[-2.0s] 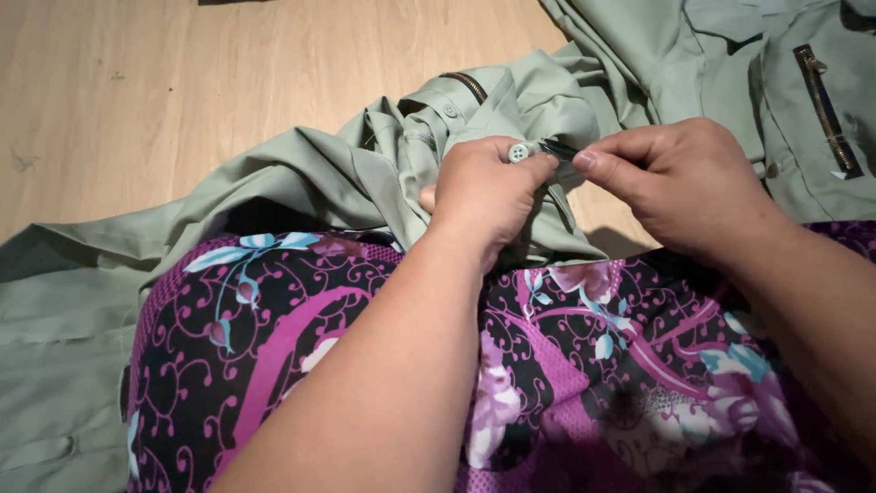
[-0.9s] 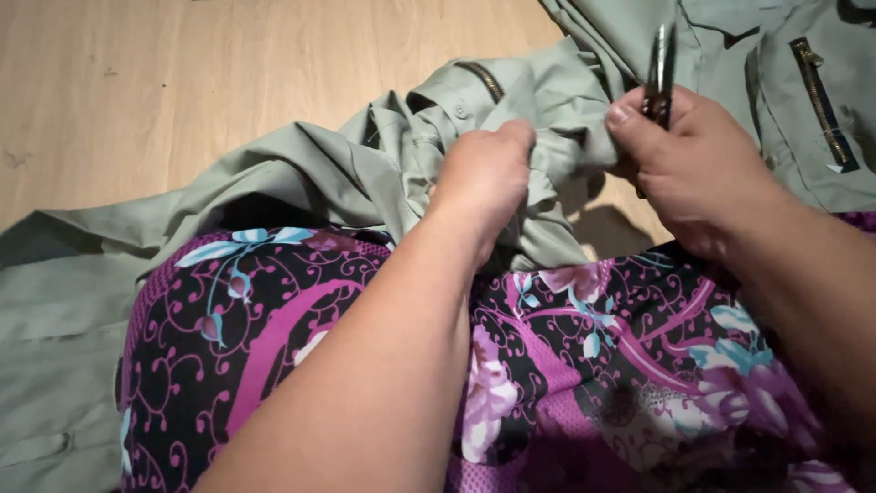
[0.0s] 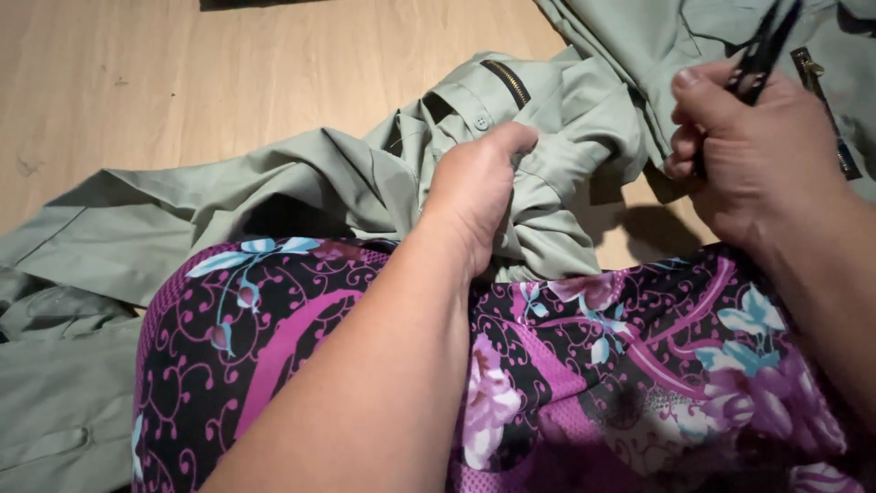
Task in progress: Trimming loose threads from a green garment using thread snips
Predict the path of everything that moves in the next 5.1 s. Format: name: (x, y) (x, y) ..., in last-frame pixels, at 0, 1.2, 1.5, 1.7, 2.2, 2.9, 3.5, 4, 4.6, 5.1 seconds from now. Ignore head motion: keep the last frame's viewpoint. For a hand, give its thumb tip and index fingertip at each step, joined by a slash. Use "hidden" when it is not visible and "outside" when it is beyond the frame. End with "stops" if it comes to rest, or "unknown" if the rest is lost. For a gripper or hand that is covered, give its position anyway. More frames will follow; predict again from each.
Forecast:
black thread snips: (751, 71) (649, 112) (644, 118) (640, 117) (646, 133) (594, 146) (610, 128) (675, 97) (702, 93) (652, 116)
left hand: (532, 133)/(540, 155) (526, 109)/(538, 116) (591, 160)/(578, 155) (571, 164)/(568, 157) (566, 171)/(566, 165) (540, 151)/(536, 151) (549, 155)/(540, 150) (585, 196)/(561, 118) (574, 162)/(562, 183) (597, 168)/(609, 134)
right hand: (673, 77)/(692, 87) (603, 129)/(616, 132) (596, 143)/(602, 130) (604, 145)/(597, 134) (596, 146)/(598, 144) (587, 165)/(595, 131) (610, 140)/(614, 129) (626, 119)/(644, 132) (657, 91)/(660, 133) (606, 147)/(628, 168)

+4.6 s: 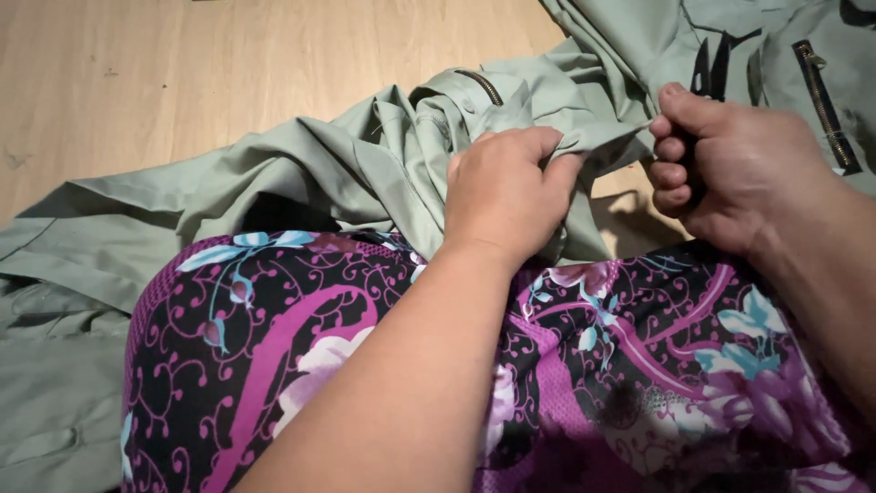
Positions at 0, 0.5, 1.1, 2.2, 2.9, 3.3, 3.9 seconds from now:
black thread snips: (706, 88) (656, 111) (633, 132) (641, 132) (591, 150) (577, 156) (593, 139)
left hand: (576, 157)/(563, 178) (599, 162)/(611, 129) (574, 154)/(577, 173) (558, 155)/(589, 133) (538, 167)/(543, 190) (535, 170)/(540, 195) (536, 176)/(543, 197)
right hand: (660, 86)/(663, 128) (608, 142)/(631, 163) (599, 149)/(597, 149) (597, 160)/(610, 152) (606, 162)/(599, 152) (585, 165)/(582, 164) (604, 149)/(608, 156)

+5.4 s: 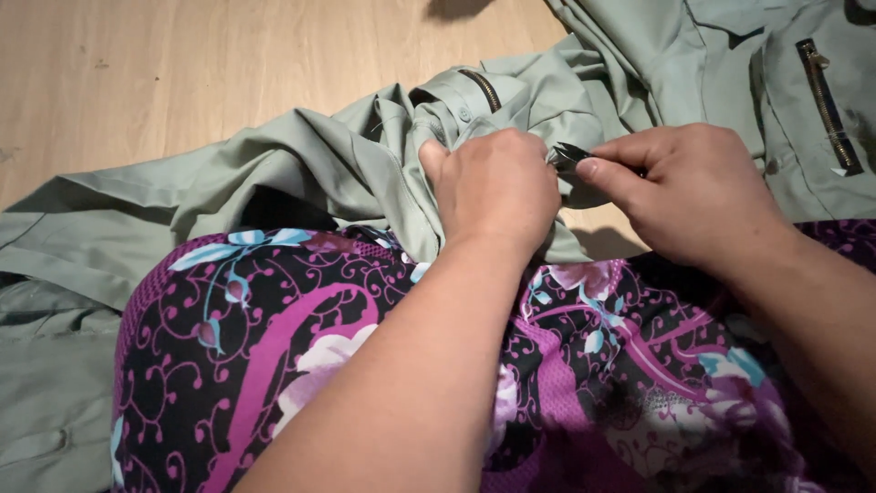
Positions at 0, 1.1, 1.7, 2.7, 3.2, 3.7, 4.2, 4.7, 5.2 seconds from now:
black thread snips: (580, 157) (700, 97) (827, 108) (689, 101) (674, 115) (670, 115) (654, 129) (690, 99) (637, 111)
left hand: (530, 170)/(538, 185) (501, 154)/(493, 78) (521, 214)/(484, 118) (564, 141)/(564, 147) (596, 153)/(587, 144) (607, 149)/(590, 135) (574, 159)/(580, 156) (585, 150)/(585, 136) (578, 131)/(573, 165)
right hand: (587, 166)/(582, 163) (647, 105)/(664, 108) (772, 89)/(773, 97) (633, 85)/(654, 141) (618, 113)/(633, 131) (618, 141)/(608, 129) (609, 133)/(598, 122) (640, 101)/(639, 116) (615, 136)/(611, 86)

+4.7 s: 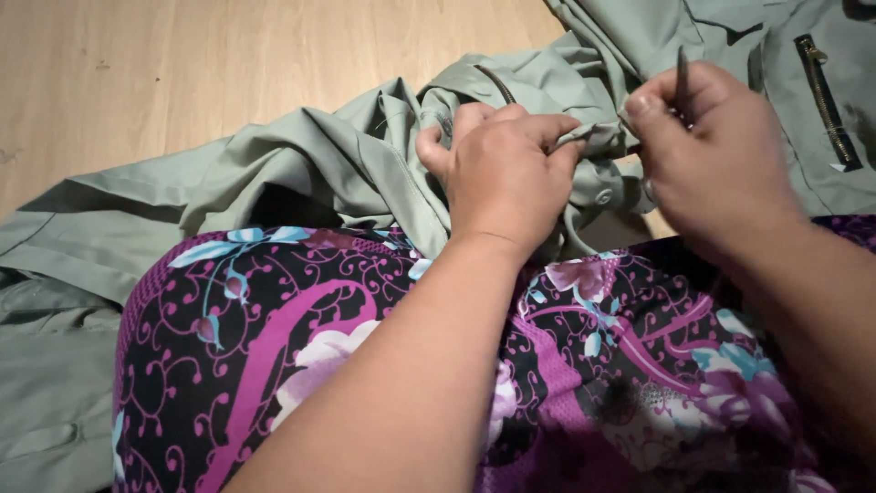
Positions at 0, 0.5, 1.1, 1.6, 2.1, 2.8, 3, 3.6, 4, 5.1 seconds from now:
sage green shirt with buttons and zipper: (397, 163) (397, 164) (399, 162) (397, 161) (394, 162) (393, 162) (396, 161) (398, 161) (399, 161) (447, 152)
black thread snips: (683, 96) (630, 108) (618, 141) (639, 123) (570, 143) (595, 116) (616, 89) (615, 101) (588, 132) (674, 101)
left hand: (580, 147)/(580, 134) (572, 129)/(567, 163) (570, 165)/(576, 164) (553, 151)/(561, 151) (546, 155)/(548, 140) (549, 143)/(551, 139) (558, 142)/(565, 132) (579, 128)/(567, 132) (561, 136)/(562, 133) (392, 148)/(387, 112)
right hand: (633, 99)/(633, 114) (609, 134)/(604, 84) (597, 152)/(596, 139) (608, 142)/(604, 131) (578, 159)/(598, 190) (603, 126)/(606, 156) (612, 98)/(602, 151) (619, 115)/(616, 141) (601, 147)/(605, 155) (631, 126)/(653, 145)

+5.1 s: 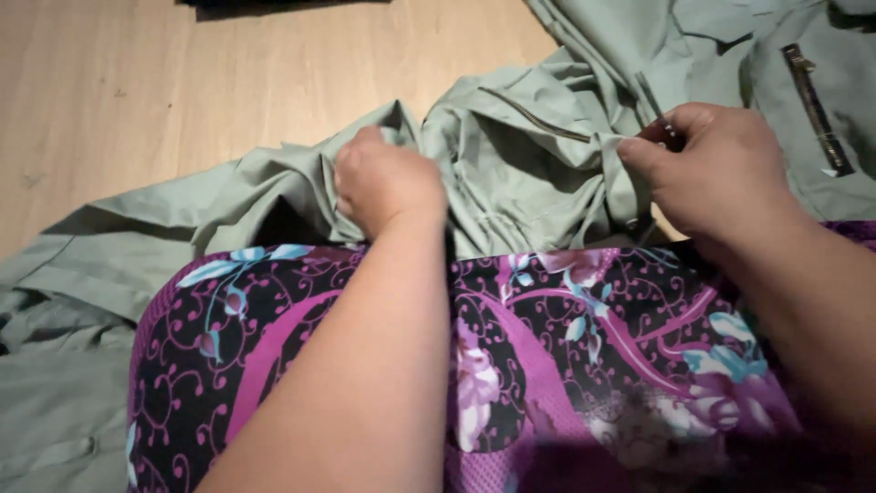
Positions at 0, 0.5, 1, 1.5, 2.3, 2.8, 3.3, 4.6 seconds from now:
sage green shirt with buttons and zipper: (445, 171) (437, 181) (443, 183) (441, 187) (395, 169) (390, 170) (386, 174) (397, 182)
black thread snips: (660, 118) (701, 106) (715, 106) (739, 99) (820, 78) (745, 78) (585, 180) (695, 88)
left hand: (393, 168)/(388, 135) (333, 120)/(352, 123) (373, 142)/(383, 144) (363, 86)/(373, 79) (495, 203)/(497, 206) (475, 214)/(486, 209) (504, 180)/(484, 193) (486, 141)/(501, 151)
right hand: (620, 143)/(642, 159) (647, 124)/(652, 132) (657, 122)/(664, 133) (680, 102)/(683, 115) (758, 84)/(766, 88) (675, 87)/(686, 97) (573, 188)/(581, 173) (637, 119)/(657, 106)

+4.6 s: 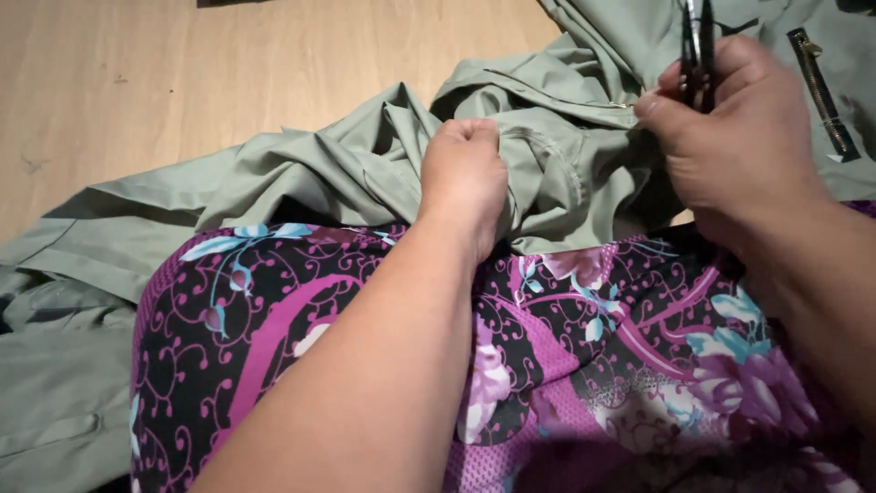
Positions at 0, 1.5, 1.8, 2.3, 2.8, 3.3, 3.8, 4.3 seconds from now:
black thread snips: (698, 66) (623, 129) (596, 173) (585, 181) (586, 173) (586, 173) (579, 178) (579, 162)
left hand: (487, 123)/(501, 133) (554, 132)/(555, 165) (543, 135)/(546, 169) (555, 143)/(560, 168) (549, 132)/(553, 160) (545, 133)/(548, 164) (555, 137)/(556, 166) (536, 130)/(542, 156)
right hand: (639, 99)/(660, 85) (611, 142)/(620, 166) (608, 189)/(614, 172) (602, 193)/(607, 189) (601, 184)/(622, 203) (600, 180)/(622, 202) (596, 188)/(607, 199) (599, 170)/(604, 173)

